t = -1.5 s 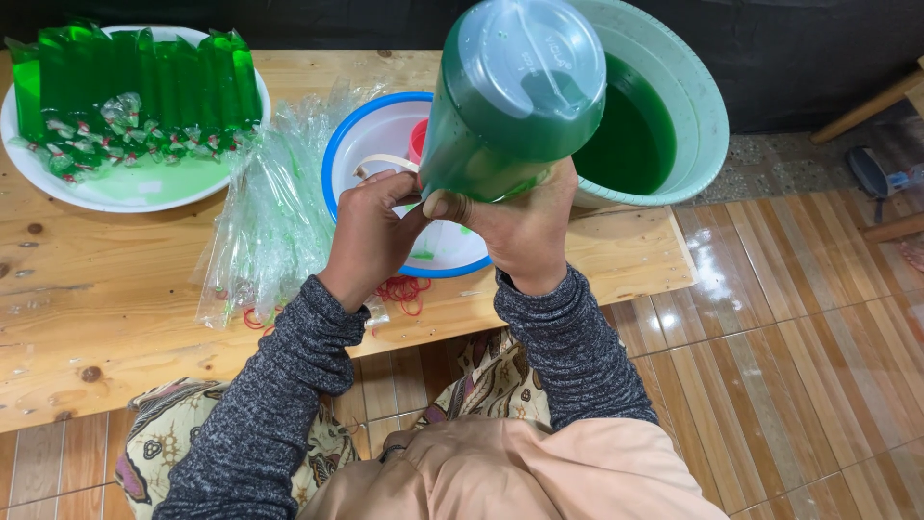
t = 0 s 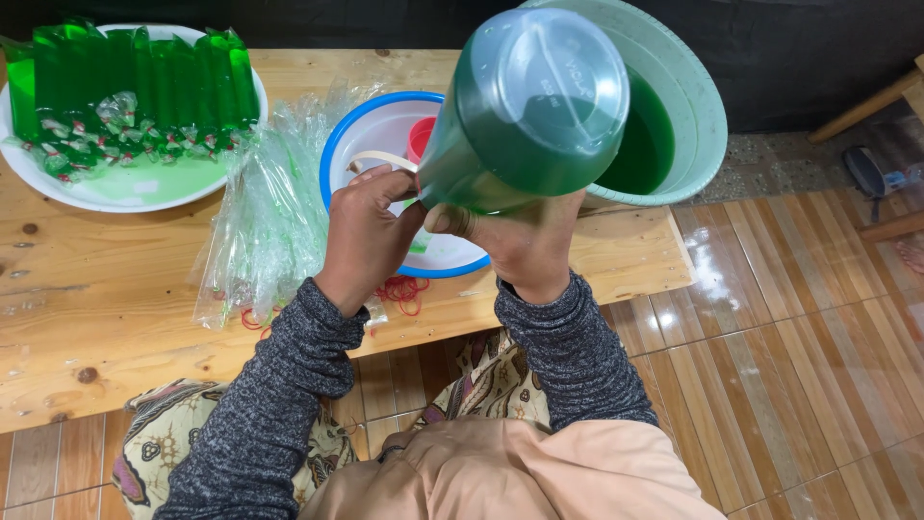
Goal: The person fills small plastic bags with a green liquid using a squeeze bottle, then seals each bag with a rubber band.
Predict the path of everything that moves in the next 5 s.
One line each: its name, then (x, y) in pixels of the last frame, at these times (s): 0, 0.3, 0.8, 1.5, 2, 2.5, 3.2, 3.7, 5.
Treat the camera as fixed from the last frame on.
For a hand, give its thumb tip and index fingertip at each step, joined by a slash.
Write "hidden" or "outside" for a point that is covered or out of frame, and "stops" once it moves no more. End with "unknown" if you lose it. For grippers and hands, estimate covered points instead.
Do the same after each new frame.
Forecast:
translucent squeeze bottle: (520, 116) (526, 113) (522, 116) (527, 114) (529, 115) (525, 120) (524, 121) (533, 115) (543, 120)
right hand: (428, 222)/(518, 118) (421, 214)/(504, 131) (410, 217)/(490, 128) (433, 224)/(525, 125) (411, 223)/(514, 123) (429, 233)/(510, 128) (426, 229)/(516, 125) (439, 227)/(536, 129) (430, 223)/(501, 146)

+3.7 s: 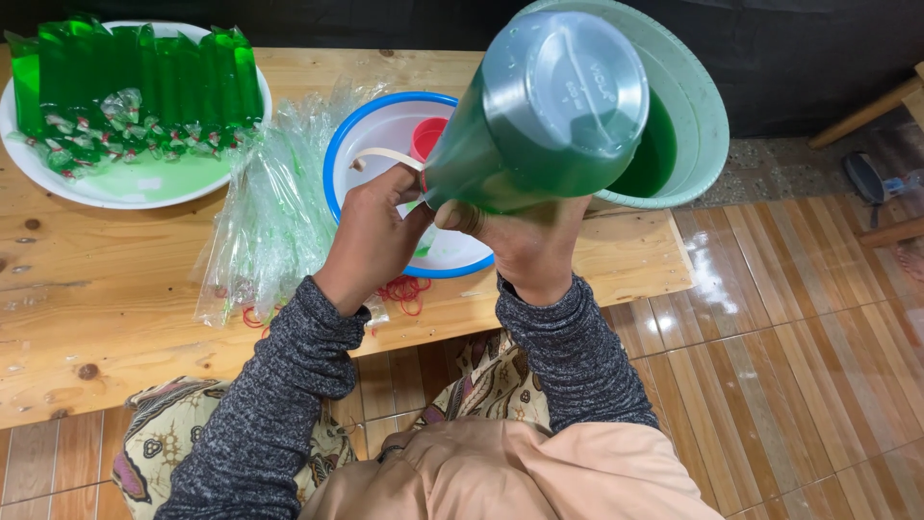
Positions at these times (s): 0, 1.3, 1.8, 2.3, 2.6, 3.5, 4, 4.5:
right hand: (442, 227)/(540, 131) (433, 223)/(505, 147) (440, 232)/(528, 132) (441, 228)/(505, 144) (438, 234)/(516, 138) (436, 231)/(502, 147) stops

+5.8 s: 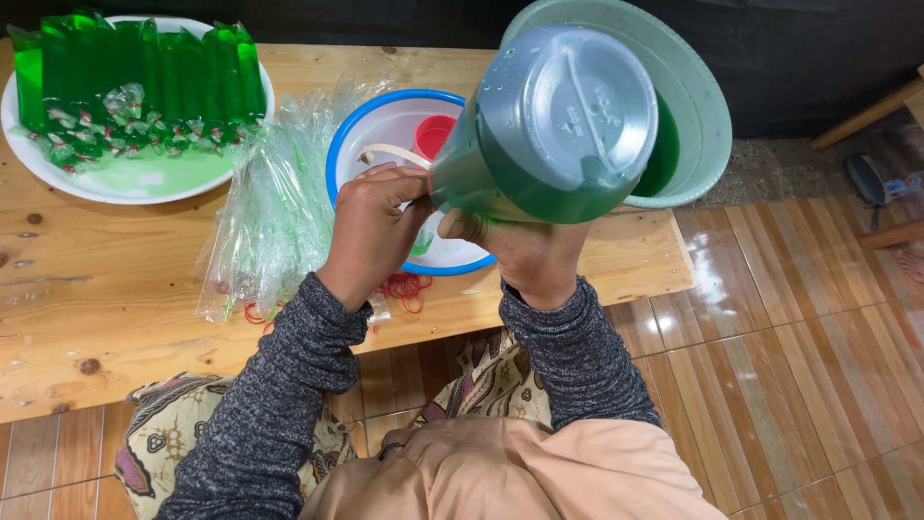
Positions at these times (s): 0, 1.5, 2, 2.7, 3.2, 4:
right hand: (432, 231)/(507, 145) (442, 236)/(515, 144) (442, 234)/(511, 141) (441, 230)/(520, 140) (440, 235)/(510, 151) (438, 235)/(489, 167)

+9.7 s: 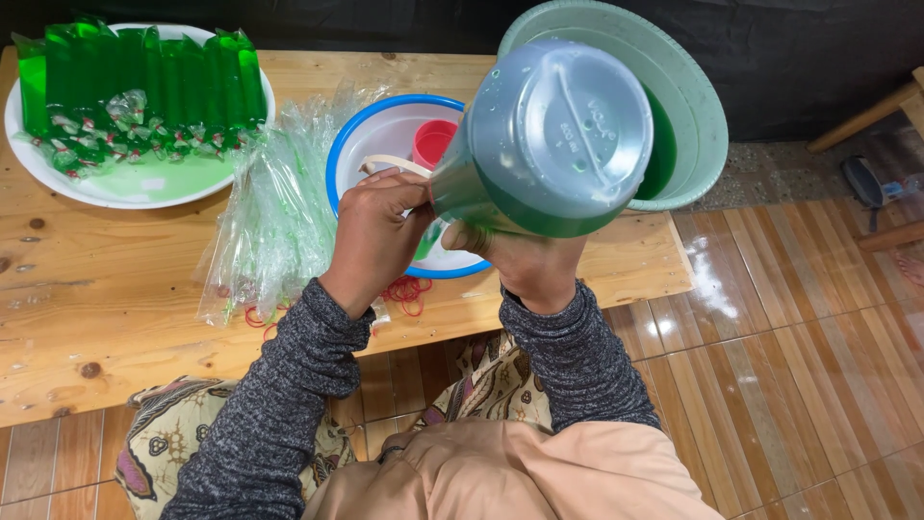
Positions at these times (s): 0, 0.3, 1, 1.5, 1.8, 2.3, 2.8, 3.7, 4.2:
translucent squeeze bottle: (540, 142) (535, 149) (538, 143) (539, 146) (537, 145) (536, 146) (544, 133) (548, 127) (550, 122)
right hand: (444, 241)/(512, 158) (435, 238)/(501, 168) (441, 240)/(505, 160) (439, 242)/(500, 166) (439, 242)/(494, 168) (442, 242)/(493, 171) (437, 232)/(523, 139) (445, 225)/(537, 132) (438, 221)/(528, 128)

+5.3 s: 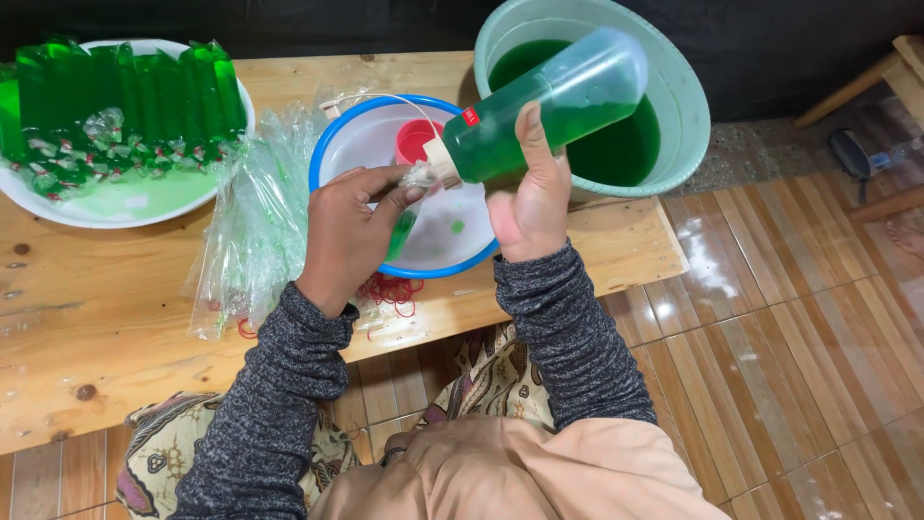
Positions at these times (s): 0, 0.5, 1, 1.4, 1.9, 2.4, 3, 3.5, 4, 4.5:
translucent squeeze bottle: (537, 110) (527, 131) (555, 119) (561, 123) (565, 123) (565, 124) (567, 125) (567, 127) (536, 142) (541, 138)
left hand: (412, 186)/(414, 175) (417, 197)/(415, 191) (421, 208)/(419, 191) (425, 204)/(419, 186) (426, 203)/(420, 185) (427, 201)/(420, 184) (428, 202)/(419, 183) (428, 198)/(419, 182) (424, 193)/(416, 183) (421, 194)/(415, 186)
right hand: (531, 110)/(534, 102) (535, 125)/(525, 124) (521, 137)/(557, 106) (525, 146)/(566, 108) (527, 149)/(572, 106) (531, 150)/(574, 105) (535, 152)/(574, 107) (543, 149)/(572, 109) (546, 147)/(539, 134) (547, 143)/(541, 137)

